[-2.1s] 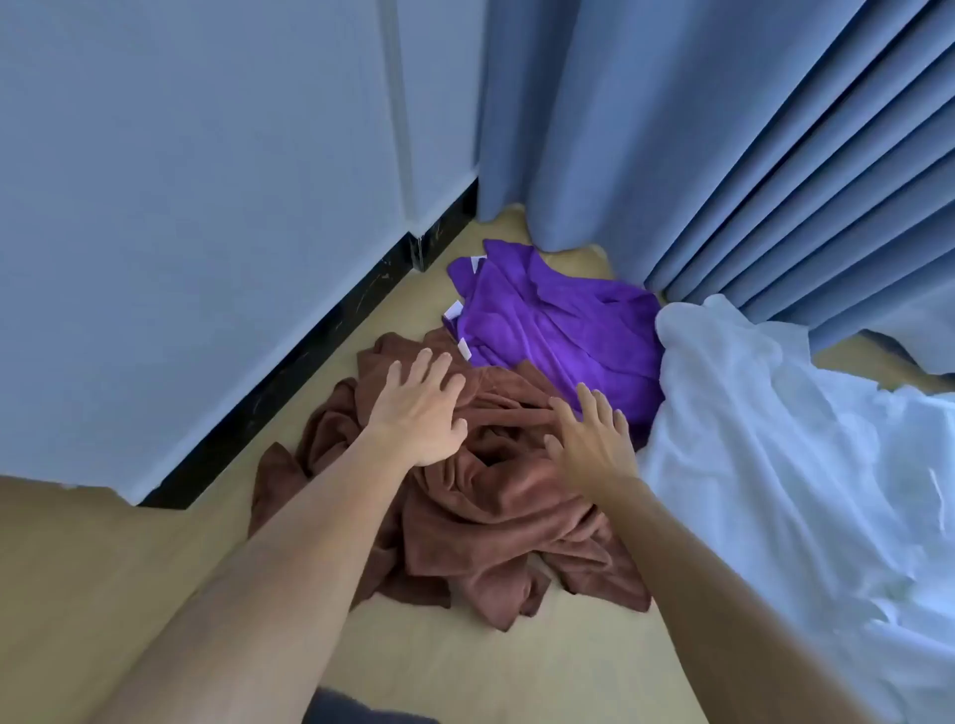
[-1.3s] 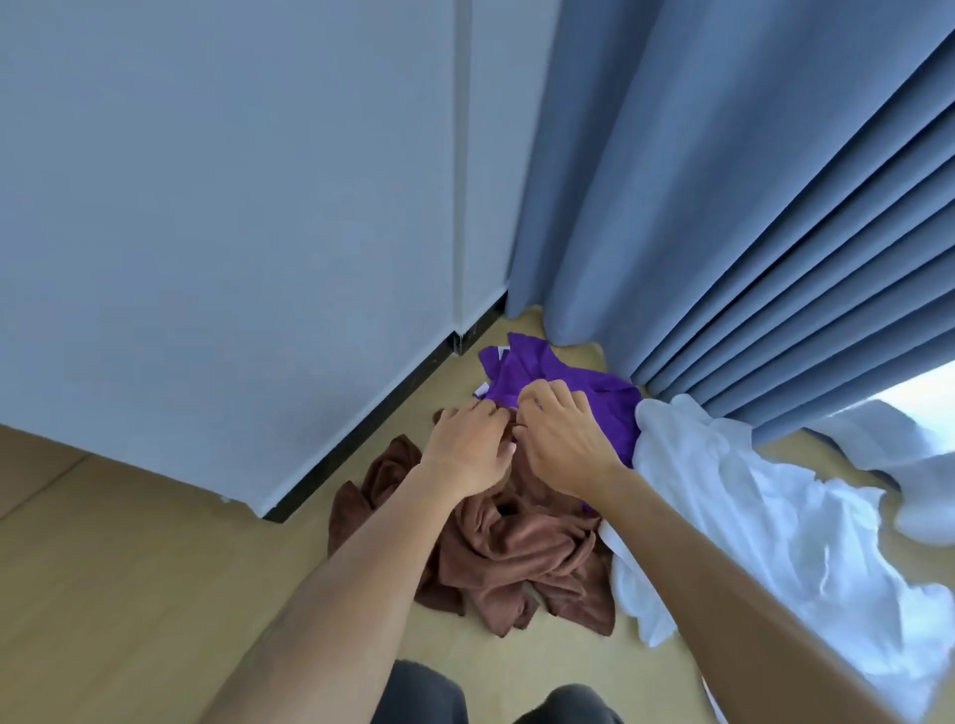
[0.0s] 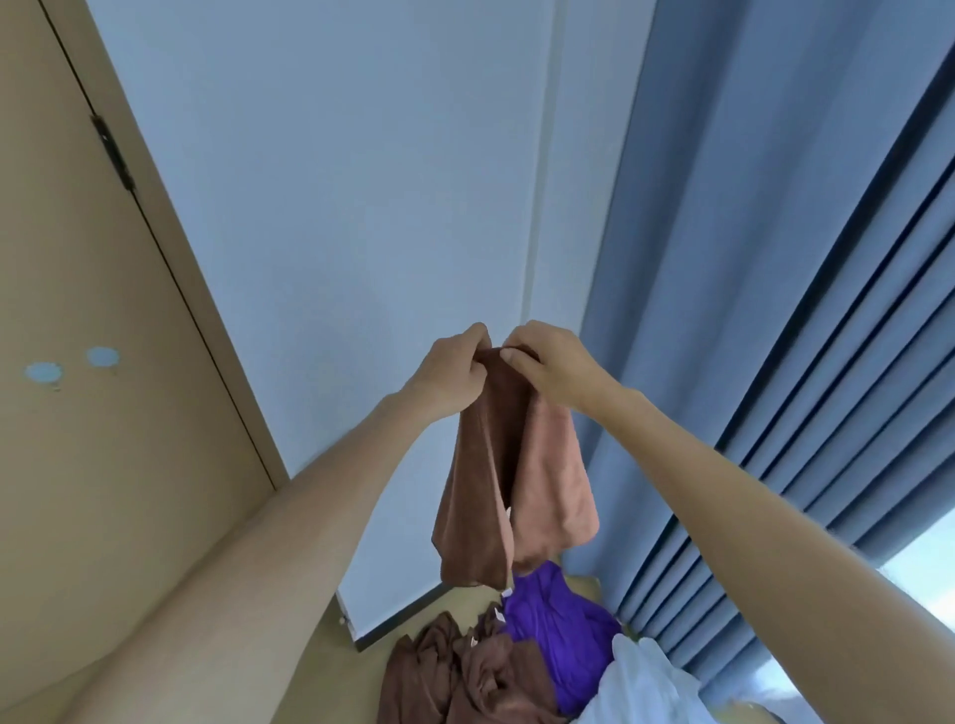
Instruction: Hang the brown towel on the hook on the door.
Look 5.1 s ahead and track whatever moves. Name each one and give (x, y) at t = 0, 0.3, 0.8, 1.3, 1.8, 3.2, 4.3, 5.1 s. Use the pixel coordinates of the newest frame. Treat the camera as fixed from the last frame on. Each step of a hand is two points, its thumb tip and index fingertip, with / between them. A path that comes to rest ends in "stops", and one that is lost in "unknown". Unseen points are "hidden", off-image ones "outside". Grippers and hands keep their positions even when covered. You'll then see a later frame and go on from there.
brown towel: (510, 470) (499, 463) (377, 450) (294, 491) outside outside hidden hidden
left hand: (463, 362)/(484, 360) (456, 343)/(462, 342) (347, 339)/(369, 345) (228, 331)/(239, 347) outside unknown
right hand: (507, 348)/(507, 360) (484, 321)/(492, 342) (392, 330)/(384, 339) (294, 320)/(285, 339) outside unknown

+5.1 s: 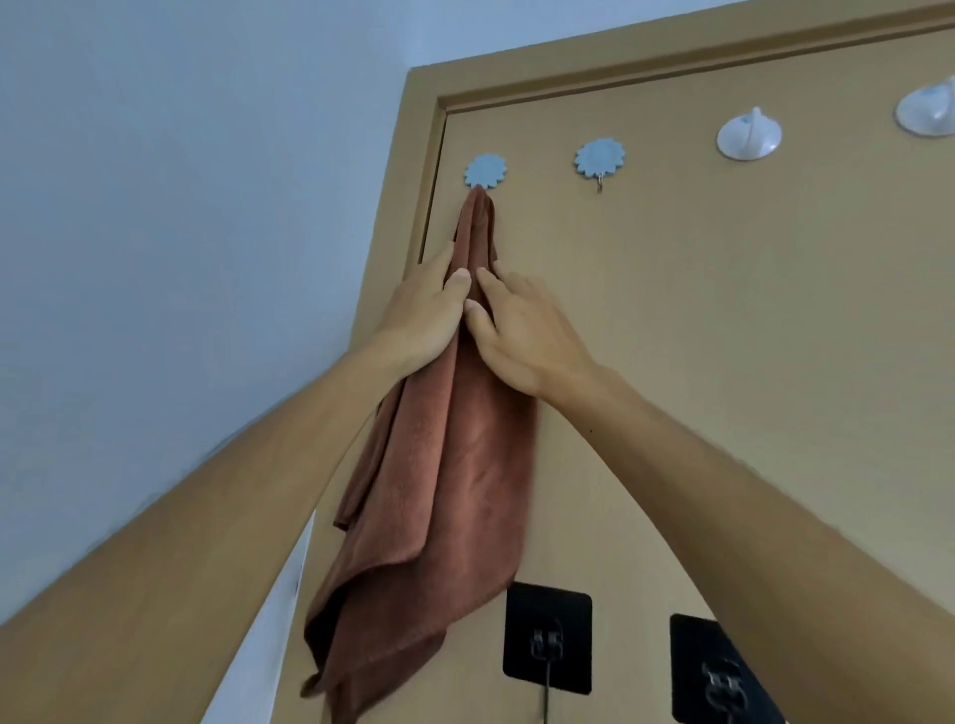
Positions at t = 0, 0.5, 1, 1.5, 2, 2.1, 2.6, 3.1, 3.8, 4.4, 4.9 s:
brown towel: (440, 455) (475, 405) (497, 520) stops
left hand: (457, 266)/(464, 246) (432, 613)/(419, 513) outside unknown
right hand: (470, 299)/(482, 266) (480, 642)/(475, 521) unknown

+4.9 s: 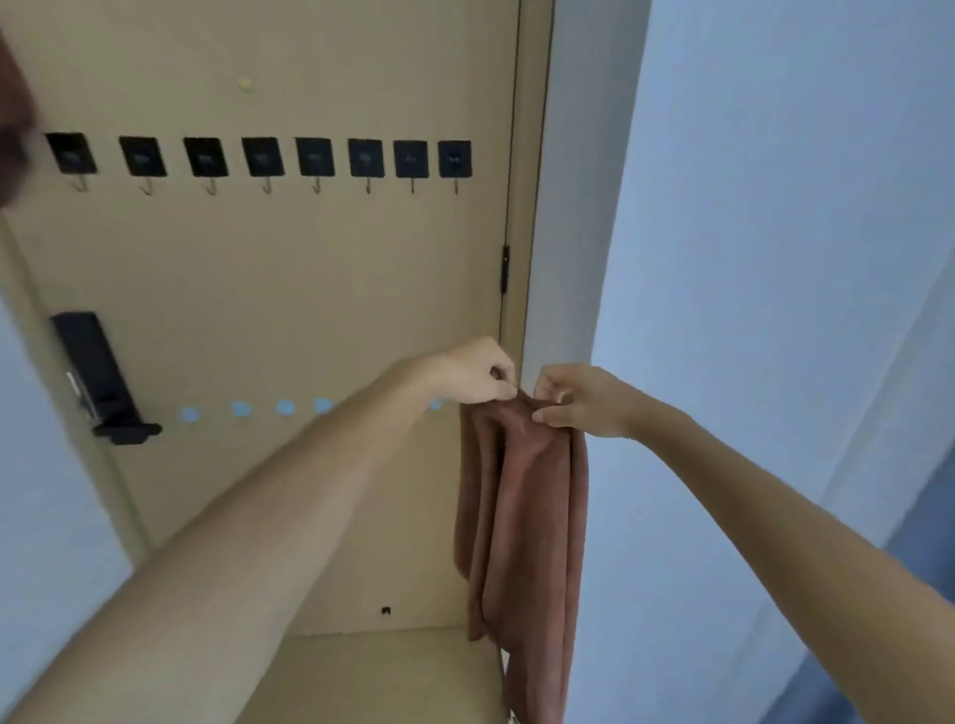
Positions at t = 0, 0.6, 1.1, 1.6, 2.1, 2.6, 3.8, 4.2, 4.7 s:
brown towel: (525, 537) (139, 494) (101, 413) (88, 237) (59, 111) (21, 33) (37, 90) (4, 56) outside
left hand: (516, 385)/(512, 395) (156, 338)/(155, 353) (64, 244)/(64, 262) (51, 122)/(58, 127) outside outside outside (16, 69)/outside (81, 252)/(82, 217)
right hand: (533, 412)/(548, 405) (197, 357)/(204, 349) (94, 252)/(90, 264) (90, 122)/(99, 138) outside outside outside (35, 80)/(32, 36) (108, 251)/(119, 226)

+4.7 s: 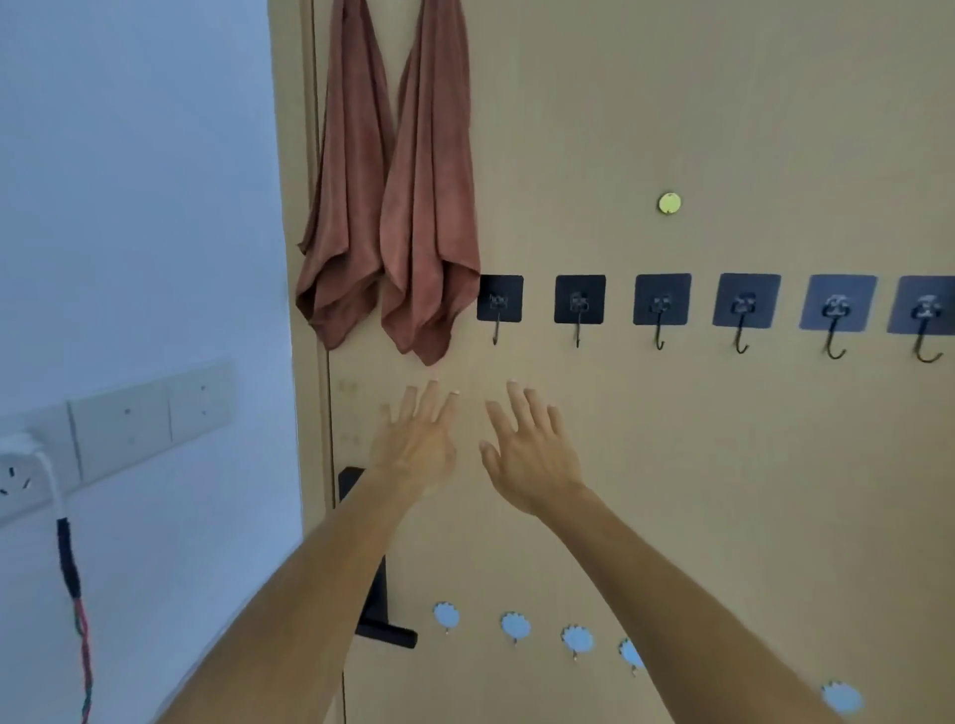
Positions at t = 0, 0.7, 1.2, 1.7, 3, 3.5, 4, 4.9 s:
left hand: (447, 435)/(453, 383) outside unknown
right hand: (485, 439)/(494, 398) outside unknown

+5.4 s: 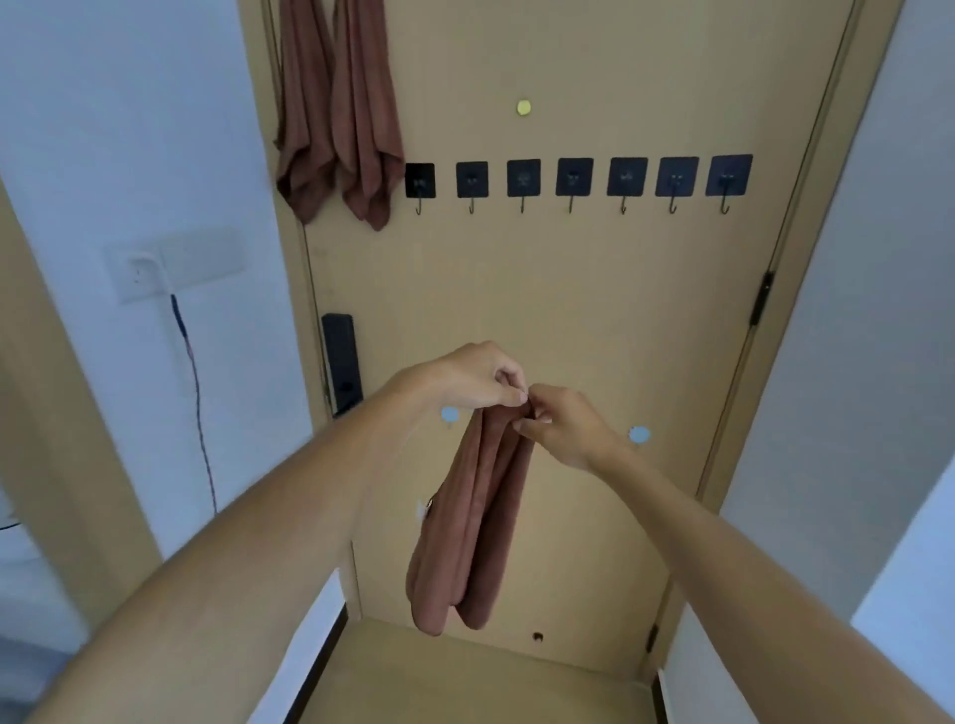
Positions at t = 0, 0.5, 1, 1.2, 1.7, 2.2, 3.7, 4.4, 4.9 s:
brown towel: (472, 515) (414, 480) (439, 327) (464, 253) (451, 152) (416, 90) (428, 88) (418, 62) (418, 62)
left hand: (524, 396)/(526, 402) (408, 326)/(398, 340) (441, 224)/(444, 235) (441, 158)/(447, 167) (428, 14)/(436, 24) outside outside (436, 213)/(434, 181) (526, 327)/(534, 298)
right hand: (520, 422)/(528, 422) (445, 341)/(429, 347) (467, 224)/(467, 236) (477, 158)/(474, 167) (474, 28)/(467, 27) outside outside (452, 208)/(450, 177) (535, 333)/(551, 313)

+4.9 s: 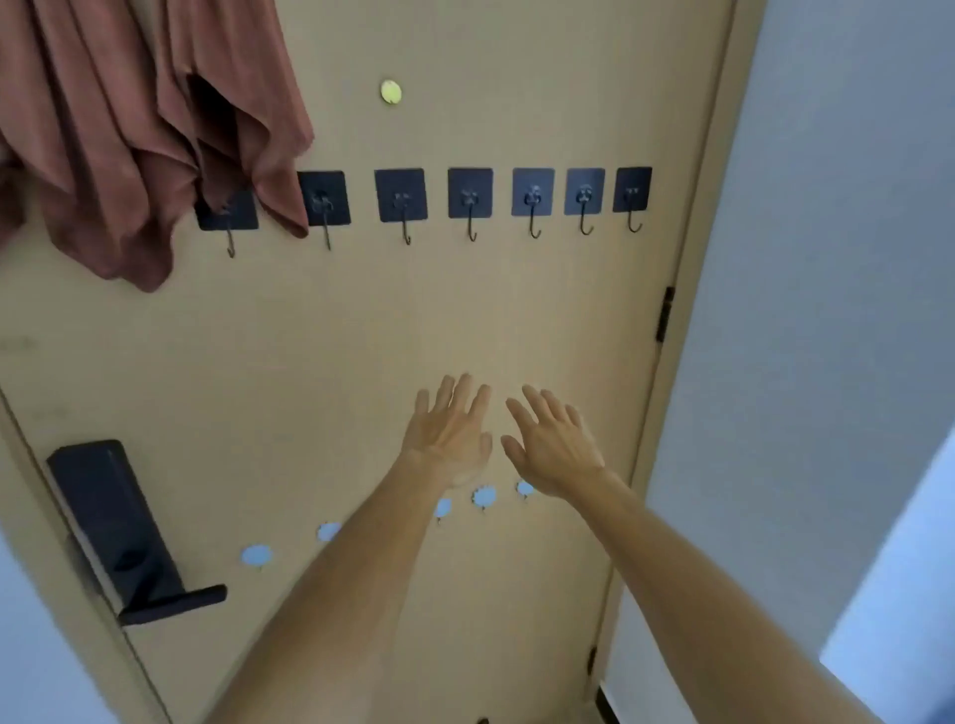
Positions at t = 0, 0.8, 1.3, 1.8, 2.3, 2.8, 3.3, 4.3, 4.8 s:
left hand: (486, 426)/(482, 379) outside outside outside outside outside outside outside outside
right hand: (504, 433)/(510, 395) outside outside outside outside outside outside outside outside

